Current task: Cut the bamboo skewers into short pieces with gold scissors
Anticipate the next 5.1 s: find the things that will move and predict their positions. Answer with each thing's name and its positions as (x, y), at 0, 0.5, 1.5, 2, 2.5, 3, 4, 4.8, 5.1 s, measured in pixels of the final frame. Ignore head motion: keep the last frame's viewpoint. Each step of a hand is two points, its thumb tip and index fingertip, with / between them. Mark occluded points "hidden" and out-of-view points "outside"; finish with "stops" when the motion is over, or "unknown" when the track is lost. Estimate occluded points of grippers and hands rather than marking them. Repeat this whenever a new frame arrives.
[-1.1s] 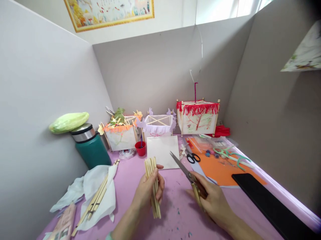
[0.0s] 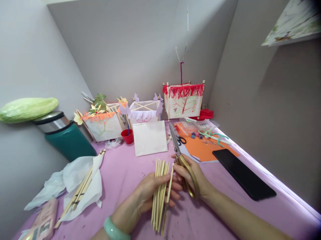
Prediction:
gold-handled scissors: (180, 158) (180, 157) (172, 166) (173, 168) (174, 167) (174, 168) (177, 169) (184, 166) (178, 162)
bundle of bamboo skewers: (159, 195) (158, 191) (143, 177) (142, 176) (141, 175) (140, 175) (140, 175) (160, 187) (145, 182)
single bamboo skewer: (169, 196) (164, 189) (145, 181) (144, 183) (143, 182) (142, 182) (155, 166) (161, 199) (145, 187)
left hand: (171, 176)/(178, 181) (171, 171)/(174, 177) (151, 158)/(151, 165) (152, 158)/(151, 159) (151, 158)/(151, 160) (153, 159)/(150, 160) (146, 156)/(142, 153) (175, 181)/(180, 183) (157, 163)/(158, 158)
right hand: (172, 163)/(173, 158) (172, 163)/(172, 158) (171, 178)/(171, 163) (171, 176)/(174, 174) (171, 178)/(172, 167) (172, 176)/(176, 175) (169, 178)/(169, 173) (178, 174)/(174, 170) (174, 168)/(176, 164)

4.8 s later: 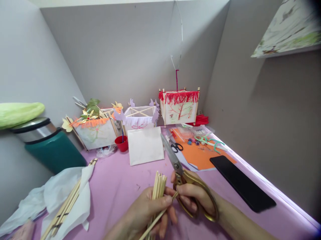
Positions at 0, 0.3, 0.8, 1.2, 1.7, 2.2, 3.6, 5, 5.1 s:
gold-handled scissors: (183, 177) (176, 172) (171, 177) (173, 180) (167, 190) (168, 193) (168, 192) (167, 176) (167, 176)
bundle of bamboo skewers: (156, 203) (141, 197) (137, 194) (137, 193) (118, 184) (133, 193) (134, 192) (132, 190) (132, 189)
single bamboo skewer: (158, 217) (140, 203) (137, 202) (137, 201) (120, 191) (134, 199) (133, 201) stops
white paper stack: (145, 145) (145, 145) (145, 145) (145, 145) (145, 145) (143, 146) (137, 113) stops
left hand: (173, 196)/(178, 197) (153, 174)/(155, 168) (150, 170)/(148, 178) (150, 172)/(151, 173) (127, 162)/(128, 158) (145, 170)/(148, 167) (145, 175)/(150, 169) (145, 171)/(142, 176) (146, 171)/(142, 178)
right hand: (177, 187)/(172, 182) (172, 179)/(173, 174) (179, 184)/(171, 174) (177, 183)/(174, 185) (180, 200)/(168, 193) (154, 142)/(158, 147) (178, 191)/(176, 192) (169, 188)/(166, 174) (168, 191)/(166, 176)

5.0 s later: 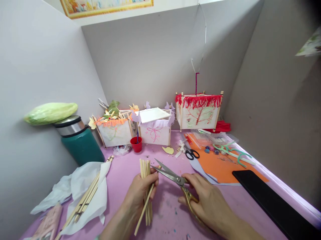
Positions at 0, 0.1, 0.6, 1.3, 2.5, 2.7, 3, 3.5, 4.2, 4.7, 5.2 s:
left hand: (160, 174)/(157, 179) (161, 175)/(157, 181) (164, 174)/(161, 180) (163, 174)/(159, 182) (163, 175)/(159, 183) (163, 175)/(158, 187) (163, 174)/(160, 184) (162, 174)/(157, 184) (162, 173)/(161, 170) (163, 176)/(159, 178) (165, 177)/(160, 179)
right hand: (185, 197)/(181, 182) (184, 200)/(182, 183) (180, 199)/(180, 183) (180, 197)/(182, 189) (181, 202)/(182, 184) (181, 202)/(182, 188) (179, 199)/(184, 196) (181, 202)/(183, 191) (180, 197)/(184, 188) (181, 199)/(182, 183) (180, 199)/(182, 185)

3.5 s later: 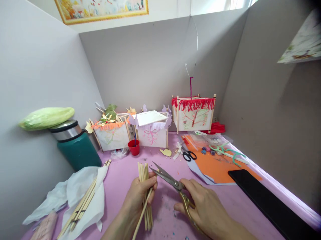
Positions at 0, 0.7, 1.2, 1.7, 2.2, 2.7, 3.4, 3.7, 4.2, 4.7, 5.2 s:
gold-handled scissors: (181, 189) (183, 186) (182, 187) (182, 187) (182, 189) (183, 185) (181, 190) (182, 187) (183, 189) (187, 180) (185, 184)
left hand: (160, 176)/(155, 187) (160, 175)/(159, 173) (161, 178)/(157, 180) (163, 180)/(158, 182) (163, 178)/(159, 176) (160, 177)/(159, 174) (160, 176)/(159, 177) (161, 177)/(157, 182) (161, 177)/(159, 178) (158, 178)/(159, 171) (159, 178)/(158, 171)
right hand: (179, 205)/(181, 193) (179, 199)/(182, 190) (179, 201)/(180, 185) (178, 201)/(180, 187) (180, 198)/(183, 194) (179, 198)/(182, 187) (178, 201)/(183, 198) (179, 203)/(181, 187) (180, 199)/(185, 195) (181, 190)/(185, 184) (180, 195)/(185, 191)

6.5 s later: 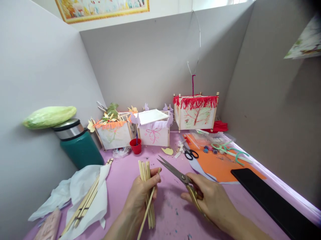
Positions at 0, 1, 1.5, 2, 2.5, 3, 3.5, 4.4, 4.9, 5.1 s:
gold-handled scissors: (188, 183) (183, 188) (182, 186) (183, 188) (187, 182) (185, 184) (184, 186) stops
left hand: (162, 174)/(160, 169) (166, 179)/(164, 177) (164, 176)/(162, 173) (164, 178)/(160, 176) (160, 174)/(159, 168) (161, 174)/(158, 167) (165, 176)/(160, 176) (162, 176)/(160, 174) (162, 175)/(158, 176) (162, 177)/(159, 178)
right hand: (183, 195)/(186, 183) (180, 199)/(182, 190) (180, 198)/(182, 187) (181, 196)/(183, 192) (182, 194)/(184, 182) (181, 198)/(182, 185) (183, 200)/(182, 183) (183, 198)/(184, 193) (184, 199)/(183, 188) (184, 198)/(182, 183)

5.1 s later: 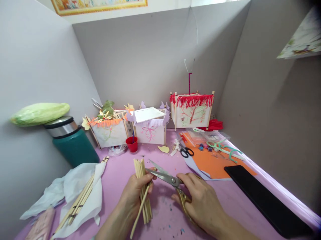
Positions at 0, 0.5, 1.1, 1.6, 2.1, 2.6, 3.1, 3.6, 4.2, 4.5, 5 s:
gold-handled scissors: (178, 185) (177, 186) (177, 187) (178, 186) (178, 188) (187, 178) (185, 181) (183, 181) (181, 181) (180, 181) (179, 184)
bundle of bamboo skewers: (143, 191) (145, 192) (143, 192) (144, 191) (143, 192) (143, 199) (143, 193) (143, 192) (145, 200) stops
single bamboo skewer: (142, 203) (143, 207) (142, 208) (143, 206) (141, 209) (151, 213) (166, 214) stops
left hand: (156, 175)/(154, 176) (160, 177)/(155, 183) (160, 176)/(156, 176) (159, 176)/(154, 179) (160, 177)/(156, 175) (160, 184)/(159, 179) (156, 172)/(157, 168) (156, 172)/(156, 172) (156, 169)/(154, 173) (157, 173)/(155, 175) (159, 176)/(157, 179)
right hand: (177, 195)/(176, 180) (174, 201)/(177, 186) (174, 193)/(177, 189) (174, 197)/(177, 188) (178, 191)/(178, 192) (186, 184)/(188, 181) (180, 188)/(183, 196) (178, 193)/(178, 188) (178, 191)/(180, 182) (179, 193)/(179, 179) (178, 194)/(178, 176)

